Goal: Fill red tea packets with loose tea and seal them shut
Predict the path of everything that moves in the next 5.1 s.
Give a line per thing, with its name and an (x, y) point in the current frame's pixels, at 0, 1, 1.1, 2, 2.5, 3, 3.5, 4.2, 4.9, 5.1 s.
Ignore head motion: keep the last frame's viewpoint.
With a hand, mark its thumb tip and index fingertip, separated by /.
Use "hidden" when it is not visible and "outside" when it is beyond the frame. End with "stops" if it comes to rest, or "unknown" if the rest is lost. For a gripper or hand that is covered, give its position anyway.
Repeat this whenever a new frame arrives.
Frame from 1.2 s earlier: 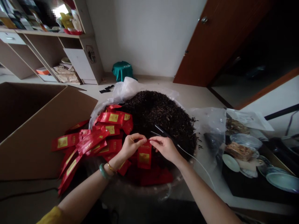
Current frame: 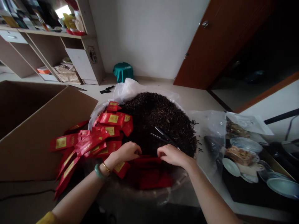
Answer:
red tea packet with gold label: hidden (148, 157) (148, 157) (143, 165) (148, 152) (147, 155) (146, 154) (147, 155) (146, 154) (146, 150)
left hand: (138, 154)/(142, 156) (148, 148)/(150, 143) (148, 147)/(150, 143) (148, 152)/(149, 151) (148, 151)/(147, 134) (142, 145)/(146, 137) (147, 150)/(147, 140) (148, 153)/(150, 141) (147, 151)/(149, 138) (148, 152)/(149, 139)
right hand: (164, 156)/(159, 160) (152, 145)/(146, 139) (152, 145)/(147, 141) (150, 148)/(152, 152) (155, 140)/(153, 141) (147, 146)/(145, 143) (146, 146)/(144, 143) (147, 144)/(144, 145) (150, 142)/(142, 142) (150, 141)/(141, 143)

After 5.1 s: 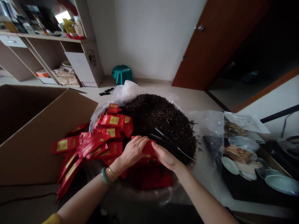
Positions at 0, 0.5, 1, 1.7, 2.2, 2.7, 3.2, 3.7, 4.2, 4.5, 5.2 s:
red tea packet with gold label: hidden (148, 157) (153, 175) (148, 180) stops
red tea packet with gold label: (148, 151) (144, 141) (141, 139) (140, 138) (140, 137) (141, 136) (141, 138) (138, 136) (137, 137) (139, 140) (137, 137)
handful of dark loose tea leaves: hidden hidden hidden hidden (156, 131) (152, 127) (149, 128) (147, 129) (144, 131) hidden hidden
left hand: (149, 153)/(150, 139) (143, 146)/(144, 136) (141, 142)/(141, 133) (141, 141)/(140, 133) (140, 141)/(140, 131) (140, 140)/(139, 132) (141, 141)/(144, 131) (137, 138)/(140, 137) (138, 136)/(140, 136) (139, 137)/(140, 137) (140, 140)/(139, 131)
right hand: (151, 141)/(142, 144) (160, 134)/(153, 140) (147, 154)/(148, 158) (141, 155)/(139, 145) (153, 136)/(152, 131) (148, 132)/(148, 126) (146, 132)/(147, 126) (144, 133)/(142, 129) (144, 135)/(140, 129) (146, 136)/(142, 140) (140, 133)/(140, 133)

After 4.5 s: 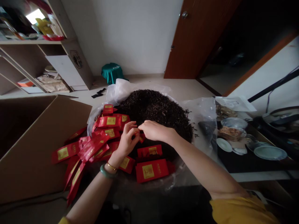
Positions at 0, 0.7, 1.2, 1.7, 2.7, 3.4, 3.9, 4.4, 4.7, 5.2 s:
left hand: (138, 133)/(139, 133) (140, 136)/(137, 128) (141, 138)/(138, 129) (141, 136)/(138, 131) (142, 137)/(136, 129) (142, 137)/(137, 129) (141, 137)/(136, 130) (142, 138)/(138, 130) (141, 138)/(143, 129) (139, 141)/(139, 134)
right hand: (145, 131)/(141, 135) (138, 130)/(138, 129) (140, 131)/(138, 131) (138, 129)/(139, 133) (149, 147)/(145, 138) (147, 127)/(143, 123) (143, 129)/(136, 128) (144, 141)/(140, 134) (144, 138)/(142, 136) (144, 142)/(145, 140)

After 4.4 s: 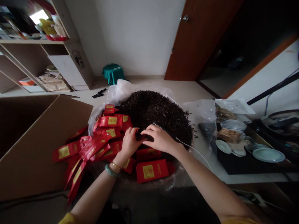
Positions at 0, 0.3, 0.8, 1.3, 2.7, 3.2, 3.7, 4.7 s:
red tea packet with gold label: (139, 137) (140, 137) (141, 140) (143, 139) (143, 139) (145, 143) (144, 143) (144, 138)
left hand: (142, 138)/(139, 130) (142, 138)/(144, 129) (140, 140)/(140, 134) (142, 140)/(140, 137) (143, 135)/(141, 133) (147, 145)/(143, 136) (147, 141)/(144, 128) (143, 142)/(142, 130)
right hand: (144, 141)/(141, 134) (144, 138)/(143, 136) (145, 142)/(146, 140) (147, 140)/(148, 138) (144, 135)/(145, 133) (149, 132)/(146, 132) (149, 143)/(145, 141) (150, 136)/(148, 134)

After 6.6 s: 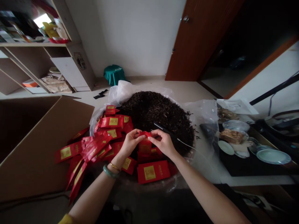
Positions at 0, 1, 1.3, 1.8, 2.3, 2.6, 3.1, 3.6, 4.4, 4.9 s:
black handheld heat sealer: (166, 131) (166, 131) (166, 131) (166, 131) (166, 131) (164, 132) (162, 132) (158, 135) (154, 138) (153, 141)
red tea packet with gold label: (145, 142) (146, 142) (146, 142) (146, 143) (145, 150) (145, 149) (144, 148) (144, 149) (147, 151) (147, 149)
left hand: (146, 136)/(143, 135) (145, 135)/(143, 135) (149, 137)/(148, 135) (151, 139)/(149, 138) (153, 144)/(151, 143) (154, 143)/(152, 142) (153, 143)/(151, 141) (153, 144)/(151, 142) (155, 148)/(154, 146) (155, 147)/(153, 144)
right hand: (148, 137)/(150, 137) (149, 138)/(151, 137) (149, 136)/(150, 136) (149, 136)/(150, 136) (146, 138)/(145, 138) (156, 130)/(155, 127) (163, 136)/(162, 130) (160, 139)/(158, 132) (155, 143)/(153, 138) (155, 148)/(152, 139)

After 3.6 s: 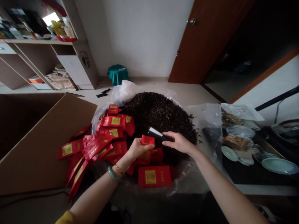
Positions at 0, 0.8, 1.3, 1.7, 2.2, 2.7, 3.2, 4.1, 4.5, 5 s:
black handheld heat sealer: (161, 137) (157, 140) (156, 143) (157, 141) (157, 140) (165, 134) stops
red tea packet with gold label: (146, 150) (149, 152) (150, 151) (149, 152) (149, 152) (149, 150) (155, 155) (131, 161) stops
red tea packet with gold label: (156, 155) (156, 155) (156, 155) (156, 155) (156, 155) (156, 155) (154, 148) (151, 138) (152, 148) (153, 153)
left hand: (156, 146)/(153, 144) (158, 150)/(155, 147) (157, 149)/(155, 146) (158, 150)/(155, 149) (155, 144)/(152, 145) (149, 138)/(149, 143) (151, 139)/(149, 148) (138, 133)/(139, 129) (148, 142)/(145, 133) (150, 146)/(149, 137)
right hand: (162, 141)/(160, 133) (157, 145)/(155, 140) (157, 150)/(154, 141) (157, 146)/(154, 141) (157, 145)/(155, 140) (166, 136)/(164, 131) (153, 140)/(155, 143) (160, 141)/(160, 141) (155, 146)/(151, 133) (155, 143)/(149, 142)

